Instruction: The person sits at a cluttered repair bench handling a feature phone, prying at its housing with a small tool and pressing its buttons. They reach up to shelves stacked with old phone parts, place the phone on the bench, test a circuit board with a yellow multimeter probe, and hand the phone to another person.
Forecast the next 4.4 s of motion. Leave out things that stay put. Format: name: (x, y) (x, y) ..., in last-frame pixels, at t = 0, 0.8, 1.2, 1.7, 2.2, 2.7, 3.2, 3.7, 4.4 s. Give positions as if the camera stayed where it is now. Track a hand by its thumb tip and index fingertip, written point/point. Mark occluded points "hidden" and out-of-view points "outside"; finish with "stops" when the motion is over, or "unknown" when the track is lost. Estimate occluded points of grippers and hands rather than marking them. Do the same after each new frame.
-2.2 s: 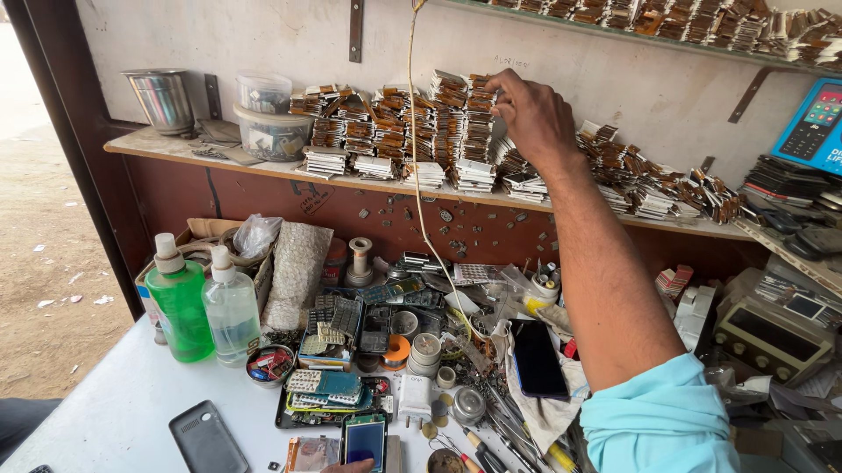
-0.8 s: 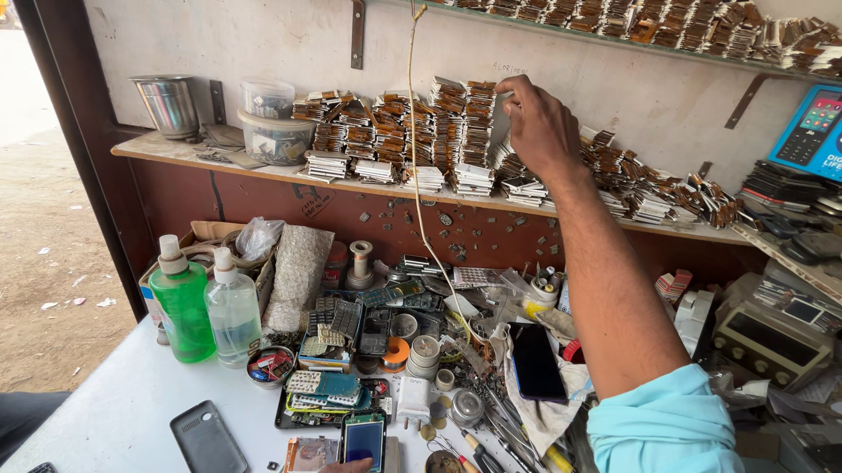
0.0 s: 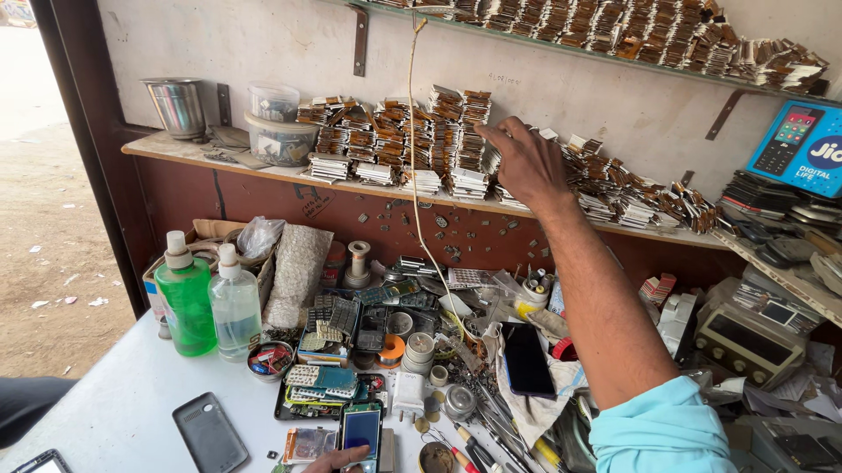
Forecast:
green feature phone circuit board: (360, 441) (369, 444) (368, 446) outside outside outside outside outside outside
small white-backed LCD screen: (360, 431) (370, 425) (370, 424) outside outside outside outside hidden hidden
left hand: (373, 442)/(385, 438) (366, 464)/(370, 443) (368, 468)/(373, 444) outside outside outside outside outside outside
right hand: (512, 152)/(479, 125) (521, 221)/(505, 195) outside outside outside outside outside outside outside

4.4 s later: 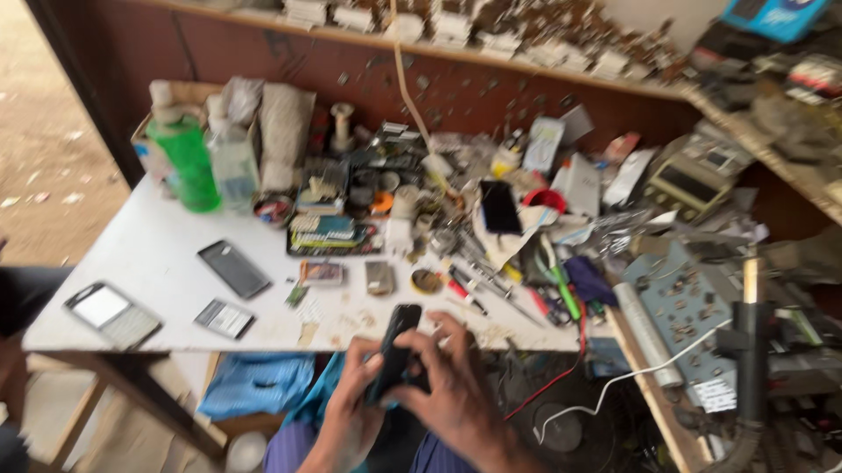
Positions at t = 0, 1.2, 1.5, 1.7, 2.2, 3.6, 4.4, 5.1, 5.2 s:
green feature phone circuit board: (391, 355) (366, 344) (408, 323) (421, 323) (420, 322) (426, 325) (413, 323) (429, 331) (437, 334)
black phone inner housing: (396, 352) (428, 406) (438, 420) (449, 425) (497, 422) hidden hidden hidden hidden
small white-backed LCD screen: hidden hidden (415, 321) (426, 322) (425, 321) (426, 324) (391, 322) (406, 330) (413, 333)
left hand: (372, 361)/(386, 353) (349, 372)/(353, 358) (395, 349)/(398, 329) (406, 343)/(413, 322) (409, 343)/(416, 313) (417, 341)/(431, 300) (403, 350)/(405, 270) (404, 358)/(418, 283) (412, 361)/(427, 284)
right hand: (393, 399)/(405, 338) (428, 410)/(436, 396) (435, 415)/(443, 405) (438, 419)/(444, 410) (511, 428)/(517, 401) unknown

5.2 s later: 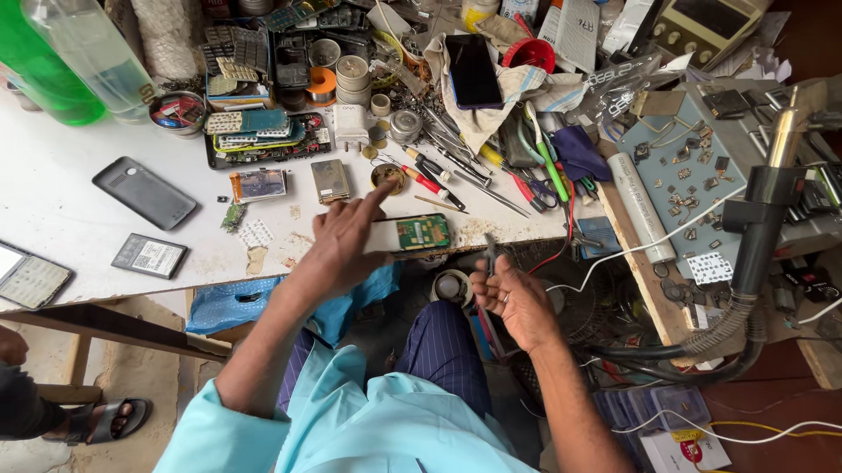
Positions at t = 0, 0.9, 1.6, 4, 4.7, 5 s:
metal tweezers: (503, 201) (503, 201) hidden hidden hidden (272, 362)
gray metal clamp: (491, 252) (446, 256) stops
left hand: (386, 265)/(391, 178) (400, 268)/(401, 181) (440, 326)/(431, 278) unknown
right hand: (506, 263)/(480, 268) (481, 270)/(461, 273) (522, 288)/(536, 267) outside outside outside

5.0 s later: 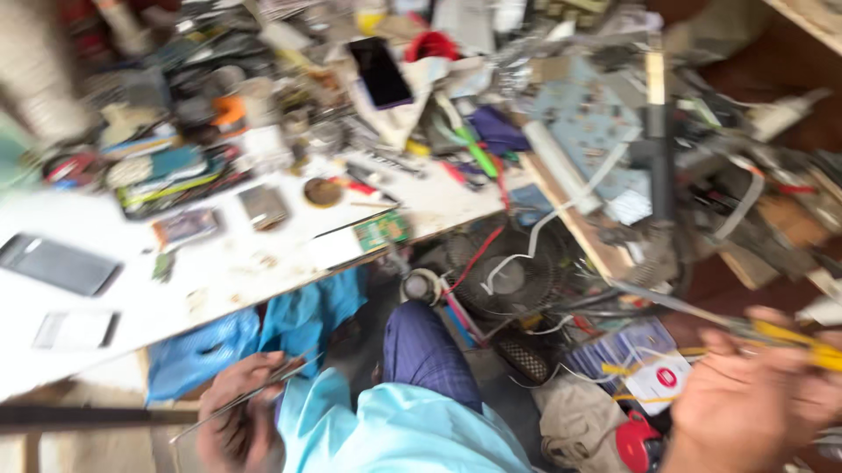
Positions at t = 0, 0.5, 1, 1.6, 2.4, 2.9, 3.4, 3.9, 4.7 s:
yellow soldering iron: (787, 338) (555, 215) (455, 159) (448, 151) (469, 157) (456, 217) (451, 219) (448, 220) (439, 226)
metal tweezers: (239, 401) (215, 415) (242, 390) (241, 385) (268, 371) (352, 286) (361, 282) (367, 283) (367, 272)
left hand: (270, 386)/(259, 382) (235, 390)/(227, 393) (253, 383)/(239, 371) (251, 387)/(241, 373) (285, 363)/(272, 348) (373, 289)/(354, 266) (378, 285)/(360, 250) (378, 286)/(365, 248) (368, 277)/(368, 252)
right hand: (778, 348)/(797, 347) (527, 216)/(561, 203) (429, 165)/(445, 148) (423, 158)/(440, 140) (446, 163)/(466, 144) (431, 228)/(448, 205) (425, 230)/(440, 208) (424, 231)/(439, 207) (414, 234)/(430, 212)

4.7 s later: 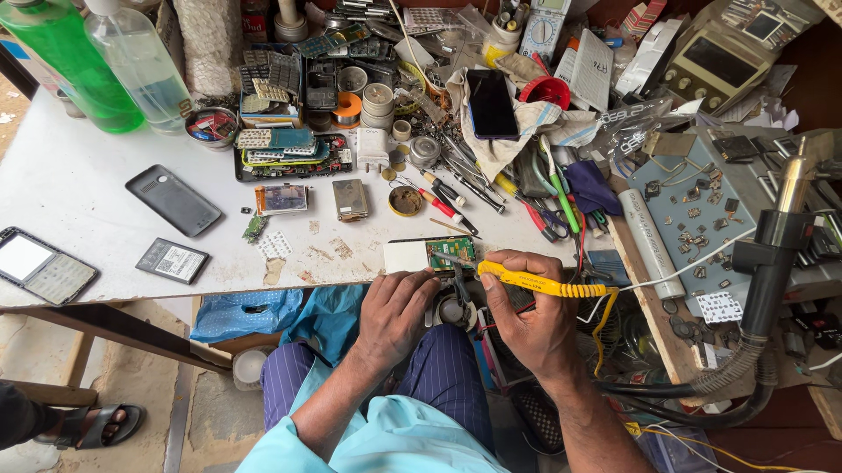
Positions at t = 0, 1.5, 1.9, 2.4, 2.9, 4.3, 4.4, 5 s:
small white-backed LCD screen: (405, 256) (405, 256) (405, 256) (405, 256) (400, 253) (403, 257) (403, 257) (381, 218)
yellow soldering iron: (516, 277) (517, 273) (517, 268) (518, 274) (553, 275) (593, 348) (594, 350) (586, 357)
metal tweezers: (429, 296) (429, 296) (428, 296) (427, 297) (420, 303) (418, 224) stops
left hand: (428, 300)/(436, 278) (430, 294)/(434, 277) (428, 291)/(434, 274) (429, 293)/(434, 278) (423, 296)/(427, 274) (400, 223)/(404, 190) (403, 249)/(403, 226) (381, 232)/(374, 192)
right hand: (488, 276)/(511, 261) (491, 275)/(512, 258) (491, 269)/(515, 253) (492, 276)/(511, 259) (523, 271)/(554, 257) (585, 329)/(589, 327) (585, 335)/(589, 333) (574, 341)/(579, 335)

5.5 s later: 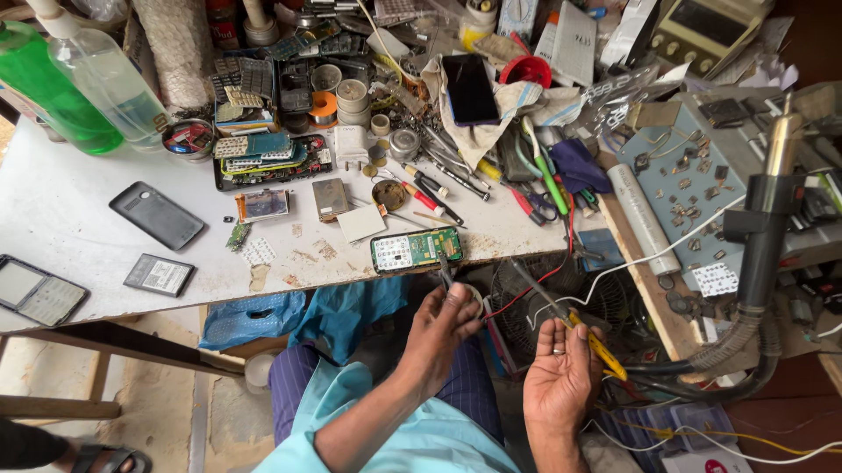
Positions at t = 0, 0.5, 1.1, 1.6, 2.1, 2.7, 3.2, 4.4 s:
green feature phone circuit board: (417, 250) (417, 250) (417, 250) (425, 245) (395, 254) (391, 236) stops
yellow soldering iron: (595, 344) (609, 351) (625, 358) (616, 363) (590, 358) (479, 346) (478, 345) (491, 350)
gray metal clamp: (445, 269) (454, 272) (484, 265) stops
left hand: (455, 288)/(461, 283) (463, 288)/(474, 294) (493, 318)/(491, 333) (416, 257)/(430, 209) (412, 261)/(383, 223) (397, 271)/(359, 206) stops
right hand: (587, 332)/(588, 326) (598, 337)/(600, 330) (620, 347)/(624, 339) (608, 352)/(612, 338) (576, 349)/(587, 336) (452, 331)/(475, 324) (445, 330)/(469, 323) (462, 330)/(489, 326)

